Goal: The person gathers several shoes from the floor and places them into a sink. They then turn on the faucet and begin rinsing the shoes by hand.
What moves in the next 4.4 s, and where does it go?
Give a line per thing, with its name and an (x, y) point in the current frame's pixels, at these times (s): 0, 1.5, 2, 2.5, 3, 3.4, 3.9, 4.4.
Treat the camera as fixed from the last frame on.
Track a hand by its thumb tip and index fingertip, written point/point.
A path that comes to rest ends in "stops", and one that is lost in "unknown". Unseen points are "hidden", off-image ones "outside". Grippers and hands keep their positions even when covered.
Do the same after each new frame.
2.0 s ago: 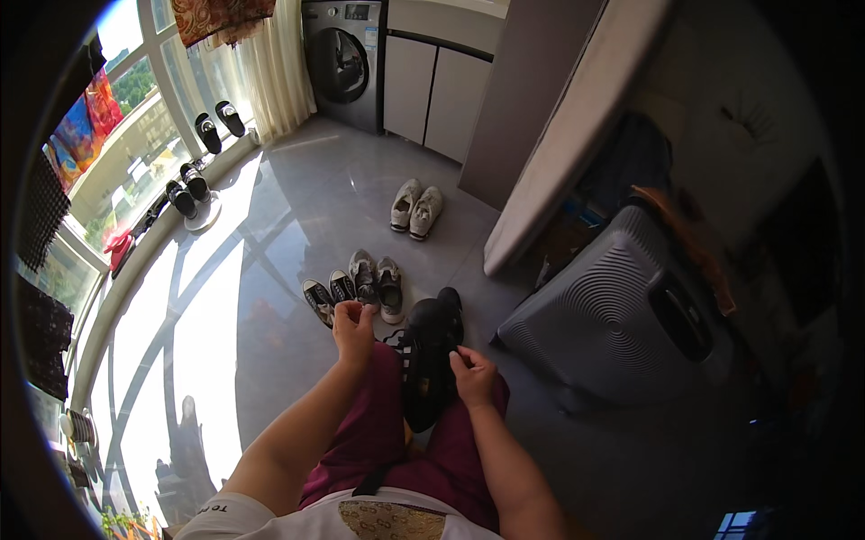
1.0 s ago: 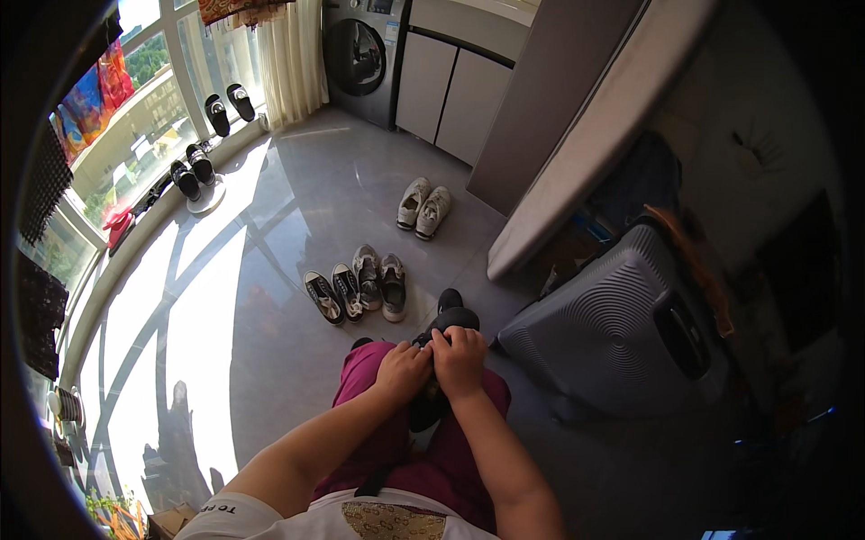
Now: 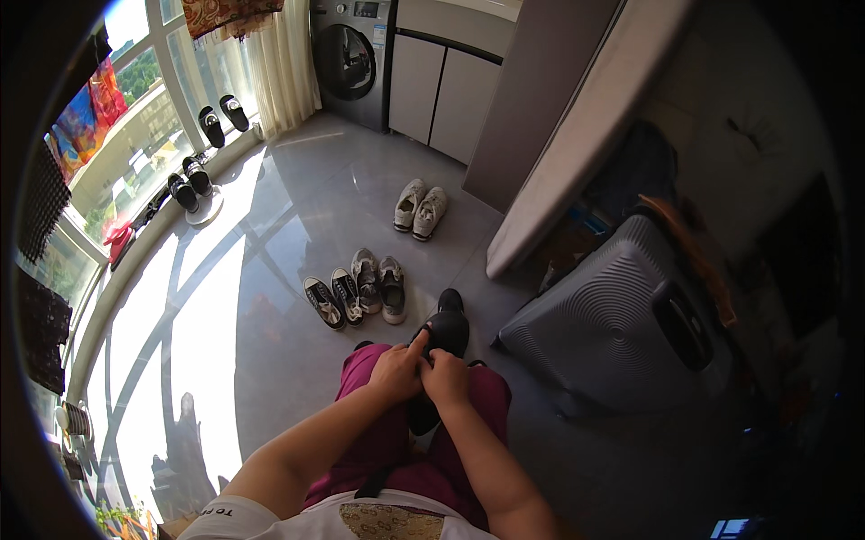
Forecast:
black sneaker with white stripes: (437, 351) (440, 365) (437, 365) (441, 367) stops
black shoelace: hidden hidden hidden (480, 337) (430, 334) (428, 332) (432, 333) (490, 363)
left hand: (422, 368)/(423, 331) (431, 371)/(423, 347) (425, 359)/(423, 345) (428, 347)/(422, 343) stops
right hand: (421, 357)/(431, 358) (440, 349)/(447, 343) (437, 336)/(438, 331) (493, 341)/(494, 334) (444, 349)/(446, 341) (464, 346)/(464, 348) (446, 351)/(448, 340) (522, 362)/(523, 362)

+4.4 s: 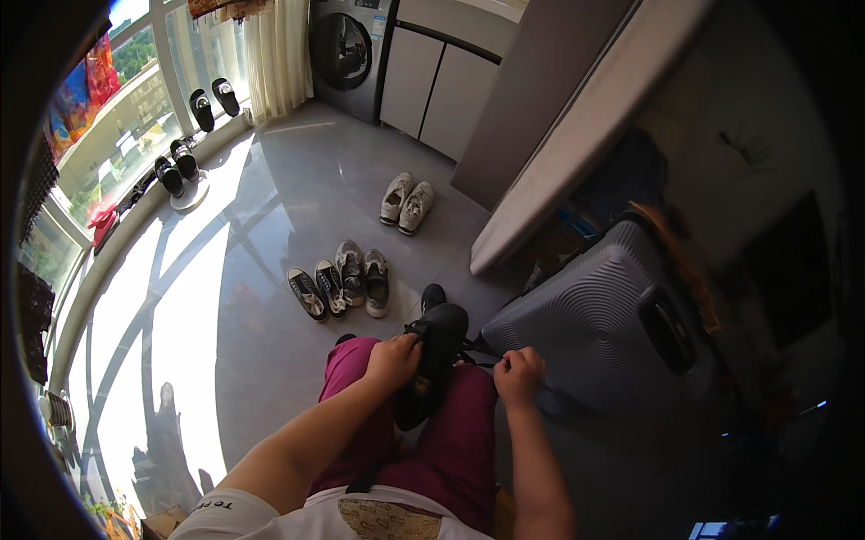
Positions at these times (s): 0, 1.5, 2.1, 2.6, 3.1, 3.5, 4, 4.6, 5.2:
black shoelace: (474, 359) (471, 354) (463, 359) (467, 358) (470, 358) (464, 359) (457, 360) (469, 321) (440, 327)
right hand: (507, 360)/(507, 359) (478, 363)/(482, 356) (462, 359)/(466, 361) (426, 343)/(431, 340) (469, 369)/(474, 373) (423, 343)/(431, 343) (465, 374)/(469, 374) (473, 323)/(477, 322) (443, 323)/(449, 320)

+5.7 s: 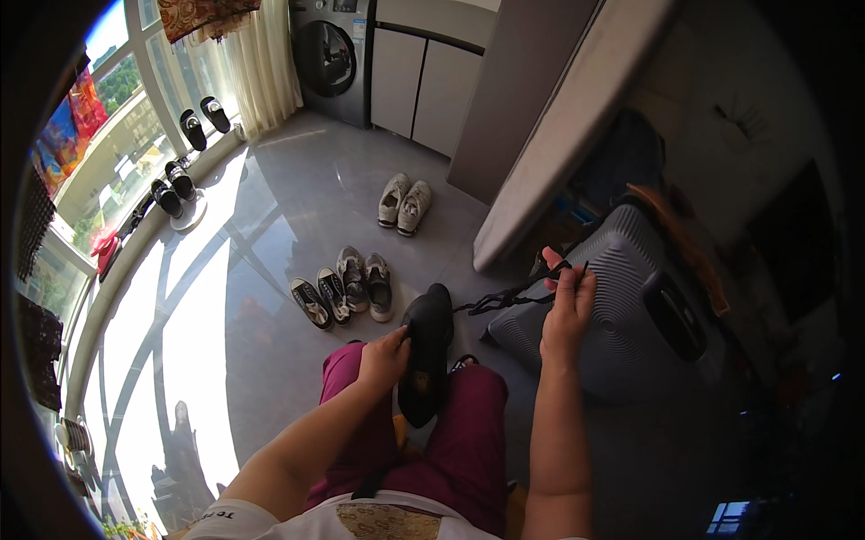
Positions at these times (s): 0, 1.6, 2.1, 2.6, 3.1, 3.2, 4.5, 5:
black sneaker with white stripes: (424, 356) (405, 337) stops
black shoelace: (520, 290) (429, 332) (435, 370) hidden hidden hidden (412, 358) (427, 369)
left hand: (406, 341)/(404, 328) (429, 311)/(435, 330) (437, 361)/(442, 354) (416, 387)/(411, 382) (413, 391)/(411, 387) (422, 376)/(420, 374) (415, 345)/(411, 356) (436, 339)/(441, 349)
right hand: (568, 269)/(561, 270) (464, 309)/(450, 311) (441, 348)/(436, 353) (443, 344)/(452, 340) (434, 360)/(434, 352) (436, 358)/(436, 356) (435, 347)/(442, 352) (427, 357)/(427, 355)

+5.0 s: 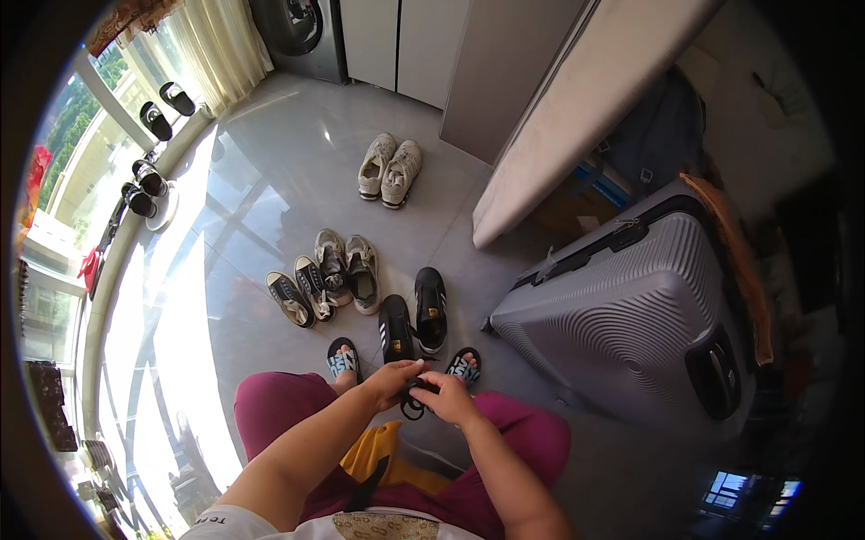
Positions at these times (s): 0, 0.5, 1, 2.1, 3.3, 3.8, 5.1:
black sneaker with white stripes: (396, 332) (396, 332) (396, 332) (396, 332) (396, 332) (393, 345) (403, 307)
black sneaker with white stripes: (430, 309) (430, 309) (430, 309) (430, 309) (430, 309) (432, 339) (438, 311)
black shoelace: (411, 400) (379, 372) (380, 379) (376, 394) (372, 390) (375, 392) (351, 318)
left hand: (421, 361)/(428, 370) (385, 340)/(385, 346) (388, 354)/(388, 364) (387, 392)/(393, 384) (363, 360)/(362, 364) (373, 363)/(373, 367) (358, 314)/(362, 312)
right hand: (409, 390)/(410, 385) (427, 346)/(427, 340) (419, 348)/(427, 344) (398, 381)/(407, 345) (424, 373)/(418, 354) (404, 400)/(398, 385) (405, 341)/(415, 347)

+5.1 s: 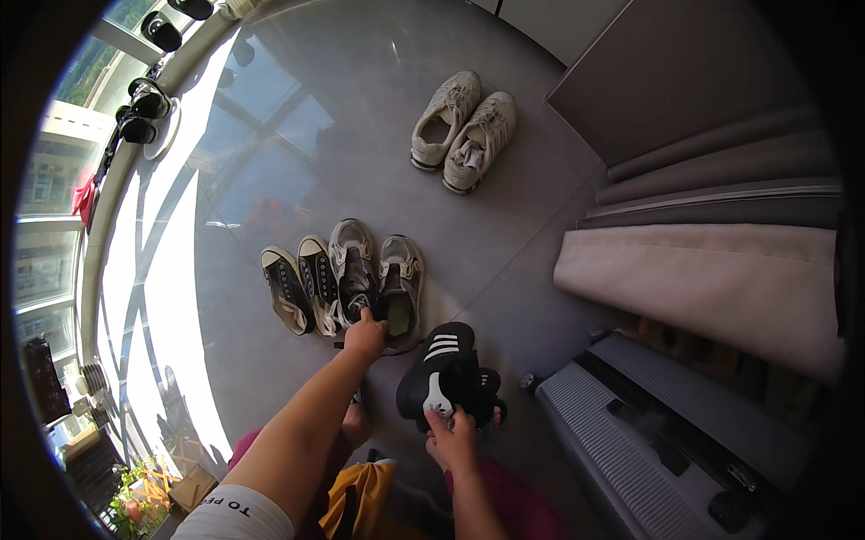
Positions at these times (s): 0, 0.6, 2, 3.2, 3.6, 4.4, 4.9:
black sneaker with white stripes: (438, 371) outside hidden hidden hidden hidden hidden
black sneaker with white stripes: (482, 394) outside hidden hidden hidden hidden hidden
gray and beige sneaker: (354, 274) (212, 360) hidden hidden hidden hidden hidden
gray and beige sneaker: (399, 290) (314, 407) hidden hidden hidden hidden hidden
left hand: (377, 336)/(384, 331) (287, 509)/(283, 470) unknown
right hand: (428, 414)/(438, 414) outside unknown

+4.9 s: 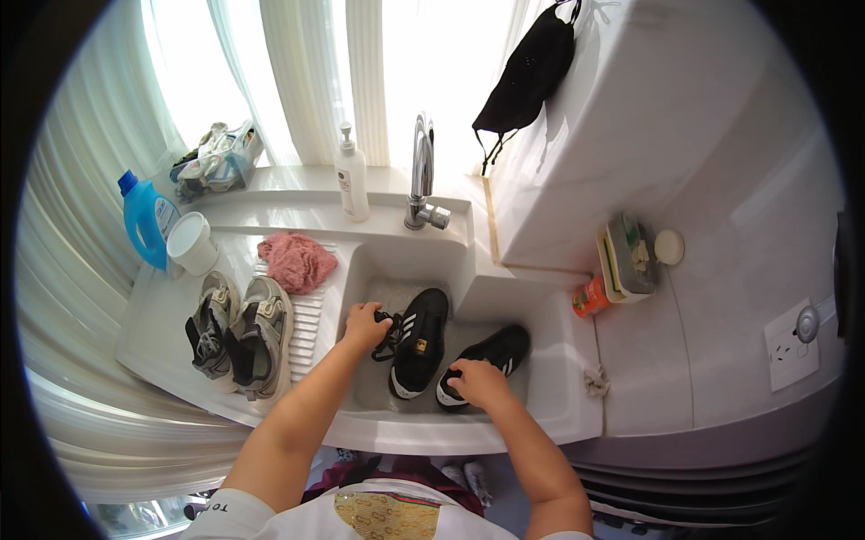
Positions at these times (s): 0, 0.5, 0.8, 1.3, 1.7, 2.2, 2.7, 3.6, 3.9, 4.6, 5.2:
white trail sneaker: (456, 480) (456, 480) (456, 480) (456, 480) (456, 480) (452, 485) (461, 513) (453, 464) (381, 375) (312, 349) (321, 322)
white trail sneaker: (478, 482) (478, 482) (478, 482) (478, 482) (478, 482) (480, 482) (479, 529) (601, 505) (545, 403) (402, 346) (402, 342)
left hand: (385, 319)/(378, 305) (459, 403)/(466, 386) (479, 488)/(500, 483) (452, 535)/(456, 527) (447, 534)/(447, 526) (457, 517)/(452, 511) (449, 536)/(437, 526) outside (401, 490)/(377, 484) (334, 439)/(303, 423) (323, 401)/(305, 381)
right hand: (452, 382)/(454, 368) (459, 413)/(472, 396) (466, 491)/(488, 479) outside (465, 534)/(468, 531) (470, 512)/(474, 507) (470, 534)/(475, 532) outside (570, 473)/(584, 451) (404, 361)/(420, 349) (399, 350)/(414, 339)

